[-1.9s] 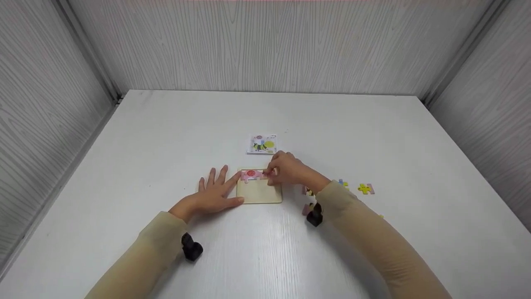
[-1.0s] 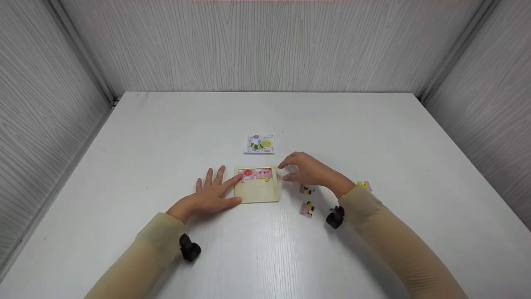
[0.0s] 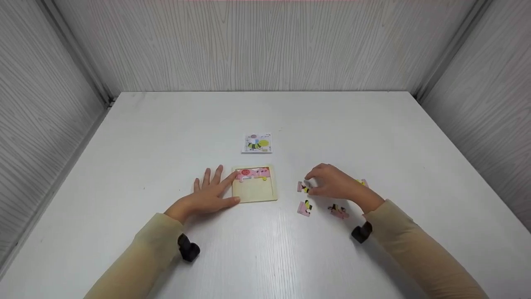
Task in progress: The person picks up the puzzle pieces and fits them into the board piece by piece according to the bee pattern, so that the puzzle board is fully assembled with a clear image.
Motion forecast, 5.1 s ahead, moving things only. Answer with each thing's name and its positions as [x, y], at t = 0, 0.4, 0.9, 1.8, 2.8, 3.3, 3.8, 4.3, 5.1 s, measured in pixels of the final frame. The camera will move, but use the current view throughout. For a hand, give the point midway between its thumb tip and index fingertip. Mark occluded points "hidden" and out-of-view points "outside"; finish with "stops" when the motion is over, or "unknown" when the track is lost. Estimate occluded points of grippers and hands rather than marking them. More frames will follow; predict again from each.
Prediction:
pink puzzle piece with bee tail and white wing: [304, 188] [304, 188] [303, 187] [301, 183] [270, 183] [254, 183] [245, 185] stops
right hand: [304, 183] [304, 187] [303, 186] [302, 180] [269, 180] [254, 182] [246, 182] [243, 180] [241, 179]

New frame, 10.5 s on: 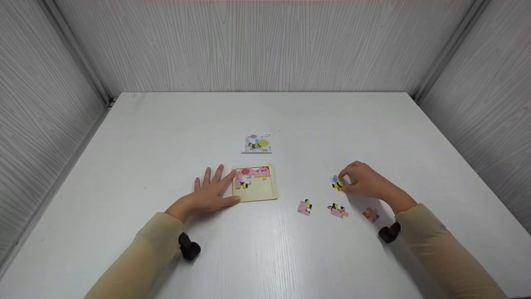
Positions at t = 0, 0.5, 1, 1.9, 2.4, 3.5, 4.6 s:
puzzle piece with blue wing and bee stripes: [338, 183] [336, 182] [327, 178] [301, 177] [283, 177] [256, 179] [253, 182]
right hand: [336, 181] [336, 180] [328, 176] [302, 174] [284, 174] [258, 176] [255, 179]

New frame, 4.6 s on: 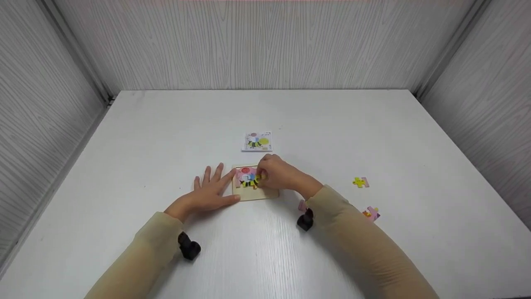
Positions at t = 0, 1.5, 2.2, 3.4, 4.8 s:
right hand: [256, 177] [252, 178] [252, 180] [282, 171] [358, 176]

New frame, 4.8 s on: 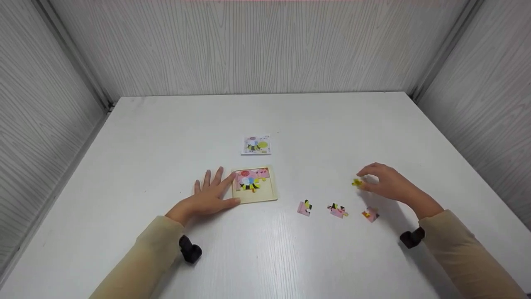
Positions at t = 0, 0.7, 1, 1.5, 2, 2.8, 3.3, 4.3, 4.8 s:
puzzle piece with yellow bee face: [358, 184] [359, 184] [358, 185] [355, 183] [338, 180] [305, 180] [288, 181] [269, 181] [263, 182]
right hand: [356, 178] [360, 181] [360, 182] [357, 181] [339, 180] [307, 180] [290, 179] [270, 178] [265, 180]

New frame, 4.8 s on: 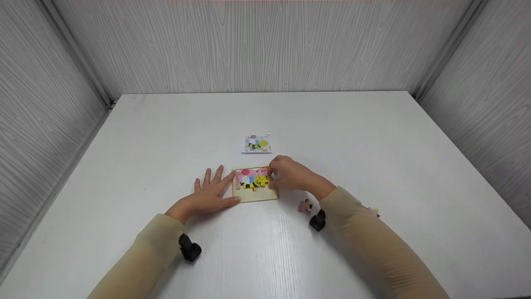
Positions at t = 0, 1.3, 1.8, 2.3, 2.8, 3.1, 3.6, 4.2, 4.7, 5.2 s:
right hand: [265, 178] [262, 179] [262, 179] [262, 179] [261, 184] [261, 185] [270, 181] [289, 186] [302, 197] [309, 206]

